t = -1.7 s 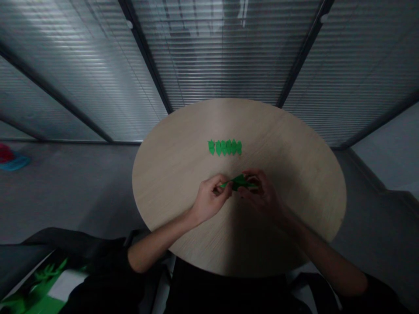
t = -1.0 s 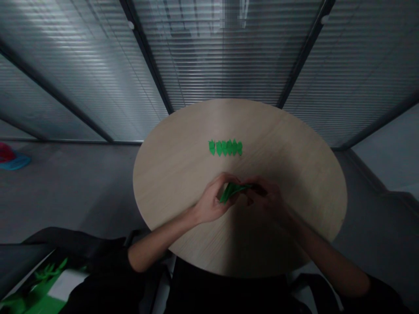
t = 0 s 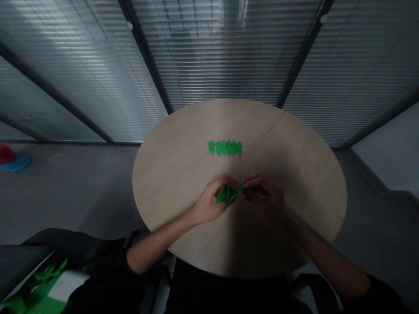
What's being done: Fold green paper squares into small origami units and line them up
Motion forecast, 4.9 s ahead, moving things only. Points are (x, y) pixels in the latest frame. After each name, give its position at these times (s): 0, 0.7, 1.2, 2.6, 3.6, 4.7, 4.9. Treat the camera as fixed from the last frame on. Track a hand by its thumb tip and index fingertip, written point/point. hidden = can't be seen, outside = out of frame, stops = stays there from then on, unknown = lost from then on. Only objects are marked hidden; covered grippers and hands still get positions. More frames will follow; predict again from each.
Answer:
green folded origami paper: (228, 194) (224, 188) (223, 186) (222, 187) (222, 187) (225, 189) (226, 189)
left hand: (235, 197)/(235, 192) (237, 190)/(231, 188) (236, 186)/(231, 186) (234, 187)/(228, 187) (235, 187)/(229, 188) (234, 194)/(232, 188) (236, 193)/(233, 187)

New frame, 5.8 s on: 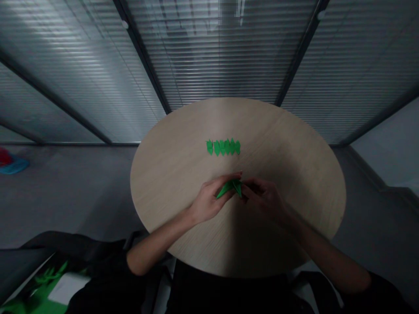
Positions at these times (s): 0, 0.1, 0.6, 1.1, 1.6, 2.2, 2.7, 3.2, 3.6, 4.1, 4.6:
green folded origami paper: (231, 187) (232, 187) (233, 188) (233, 182) (233, 177) (238, 188) (238, 188) (238, 186) (235, 188) stops
left hand: (234, 190)/(241, 178) (233, 190)/(241, 177) (235, 192)/(243, 178) (232, 189)/(230, 182) (225, 179)/(225, 178) (229, 185)/(227, 181) (235, 196)/(237, 188) (235, 191)/(235, 190) (233, 188)/(230, 187) (232, 186)/(228, 179) (232, 188)/(231, 183)
right hand: (238, 187)/(238, 192) (239, 187)/(238, 192) (239, 188)/(238, 194) (239, 184)/(237, 186) (245, 182)/(238, 192) (242, 193)/(238, 183) (239, 192)/(239, 190) (241, 194)/(240, 188) (241, 192)/(240, 182) (242, 192)/(239, 187) (241, 192)/(237, 186)

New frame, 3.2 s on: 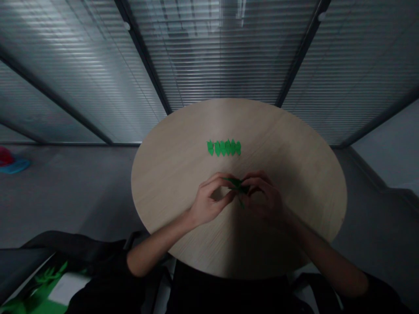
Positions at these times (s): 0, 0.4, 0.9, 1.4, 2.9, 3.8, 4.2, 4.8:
left hand: (235, 192)/(235, 191) (233, 189)/(230, 188) (233, 187)/(228, 180) (233, 189)/(231, 184) (233, 187)/(226, 188) (230, 195)/(232, 195) stops
right hand: (242, 195)/(241, 189) (242, 193)/(241, 183) (242, 193)/(239, 188) (241, 194)/(237, 187) (241, 194)/(241, 189) (243, 195)/(240, 195) stops

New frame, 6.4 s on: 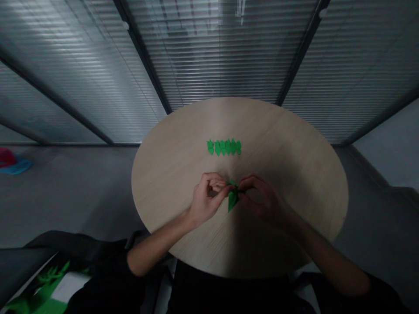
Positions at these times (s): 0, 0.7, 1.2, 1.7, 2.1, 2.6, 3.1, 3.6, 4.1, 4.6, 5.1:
left hand: (230, 188)/(222, 182) (232, 189)/(227, 184) (234, 189)/(230, 182) (239, 188)/(233, 192) (239, 194)/(238, 194) (238, 194)/(237, 191) (239, 195)/(242, 192) (238, 194)/(239, 195) (238, 194)/(239, 193) (239, 195)/(235, 192) (236, 190)/(234, 193)

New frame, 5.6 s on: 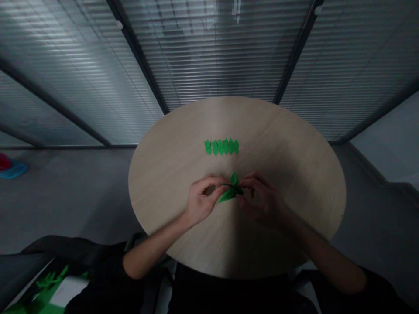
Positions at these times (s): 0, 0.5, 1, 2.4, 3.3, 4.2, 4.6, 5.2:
right hand: (239, 195)/(237, 190) (239, 194)/(237, 195) (238, 194)/(237, 195) (237, 193)/(236, 194) (237, 191)/(235, 194) (246, 180)/(239, 178) (241, 188)/(236, 175) (244, 188)/(239, 184)

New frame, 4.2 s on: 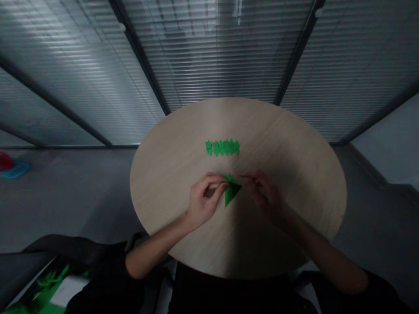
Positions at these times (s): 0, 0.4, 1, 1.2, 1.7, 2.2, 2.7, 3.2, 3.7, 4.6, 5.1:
green folded origami paper: (231, 189) (235, 185) (236, 187) (235, 187) (233, 185) (236, 186) (236, 190) (234, 190) (240, 184) stops
left hand: (226, 184)/(227, 185) (225, 185)/(224, 185) (226, 188)/(226, 183) (227, 188)/(224, 172) (226, 186)/(226, 181) (228, 185)/(227, 182) (231, 189)/(229, 188) (230, 187)/(230, 189) (239, 199)/(233, 186) (229, 198)/(234, 195) (229, 200)/(234, 196)
right hand: (247, 180)/(240, 178) (242, 188)/(236, 175) (245, 189)/(240, 185) (244, 188)/(240, 186) (243, 187)/(239, 188) (245, 184)/(243, 189) (245, 185)/(245, 192) (241, 189)/(242, 190) (245, 189)/(246, 189) (242, 195)/(240, 194) (242, 194)/(240, 194)

